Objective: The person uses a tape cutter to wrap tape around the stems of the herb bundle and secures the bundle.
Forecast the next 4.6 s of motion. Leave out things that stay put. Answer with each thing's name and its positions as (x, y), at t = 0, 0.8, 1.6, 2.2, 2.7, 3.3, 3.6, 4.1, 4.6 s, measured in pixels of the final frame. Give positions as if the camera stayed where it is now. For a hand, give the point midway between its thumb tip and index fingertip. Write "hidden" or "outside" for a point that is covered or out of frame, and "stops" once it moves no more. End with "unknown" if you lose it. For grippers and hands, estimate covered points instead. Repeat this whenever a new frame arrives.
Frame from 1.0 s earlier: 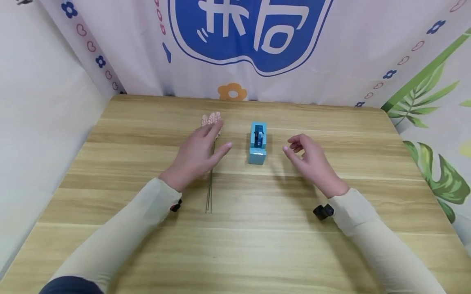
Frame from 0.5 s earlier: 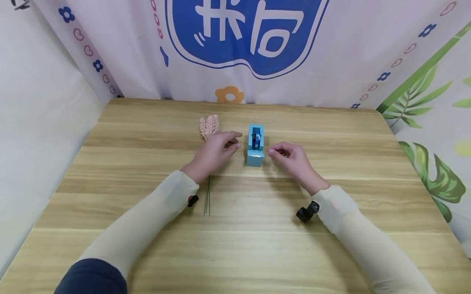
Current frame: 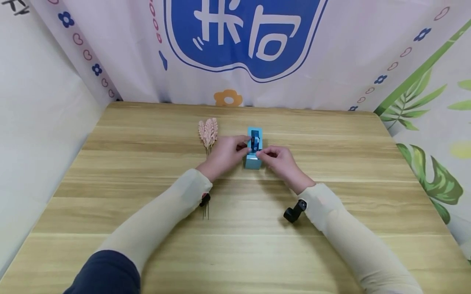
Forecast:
right hand: (251, 155) (250, 152) (249, 150) (250, 154) (251, 158) (250, 164) (250, 167) (249, 172) (250, 179)

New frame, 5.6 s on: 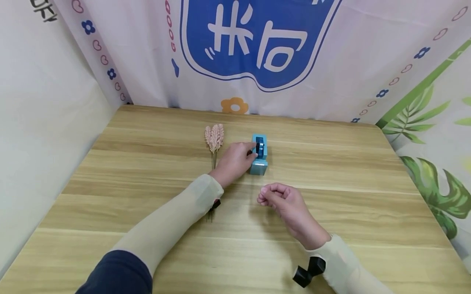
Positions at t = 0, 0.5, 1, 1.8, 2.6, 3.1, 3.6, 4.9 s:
pink dried herb bundle: (214, 146) (214, 146) (214, 146) (214, 146) (215, 146) (216, 145) (220, 134) (237, 192)
left hand: (251, 150) (251, 149) (252, 149) (247, 149) (205, 178) (202, 175) (194, 162) (191, 201)
right hand: (254, 192) (253, 198) (254, 202) (256, 205) (256, 205) (256, 205) (256, 205) (257, 201)

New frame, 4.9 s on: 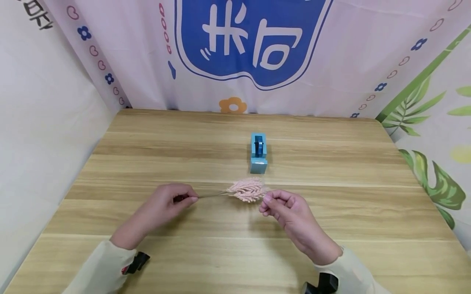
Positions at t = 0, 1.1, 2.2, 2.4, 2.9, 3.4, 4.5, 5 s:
pink dried herb bundle: (237, 192) (303, 188) (306, 188) (306, 187) (304, 188) (302, 190) (311, 191) (313, 191)
left hand: (191, 202) (251, 191) stops
right hand: (256, 200) (254, 201) (255, 199) (254, 197) (255, 193) (256, 212) (256, 191) (255, 192)

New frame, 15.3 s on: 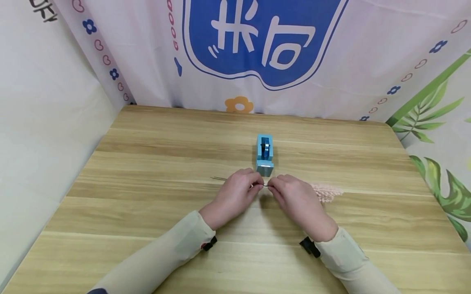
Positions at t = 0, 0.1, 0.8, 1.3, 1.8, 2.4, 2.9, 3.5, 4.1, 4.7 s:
pink dried herb bundle: (319, 192) (320, 193) (318, 191) (315, 187) (318, 187) (316, 186) (315, 183) (315, 179) (314, 180) (313, 175)
left hand: (257, 187) (257, 186) (256, 184) (257, 183) (257, 181) (257, 179) (256, 178) (257, 177) stops
right hand: (263, 188) (263, 187) (264, 186) (263, 184) (263, 182) (262, 180) (262, 180) (261, 177) stops

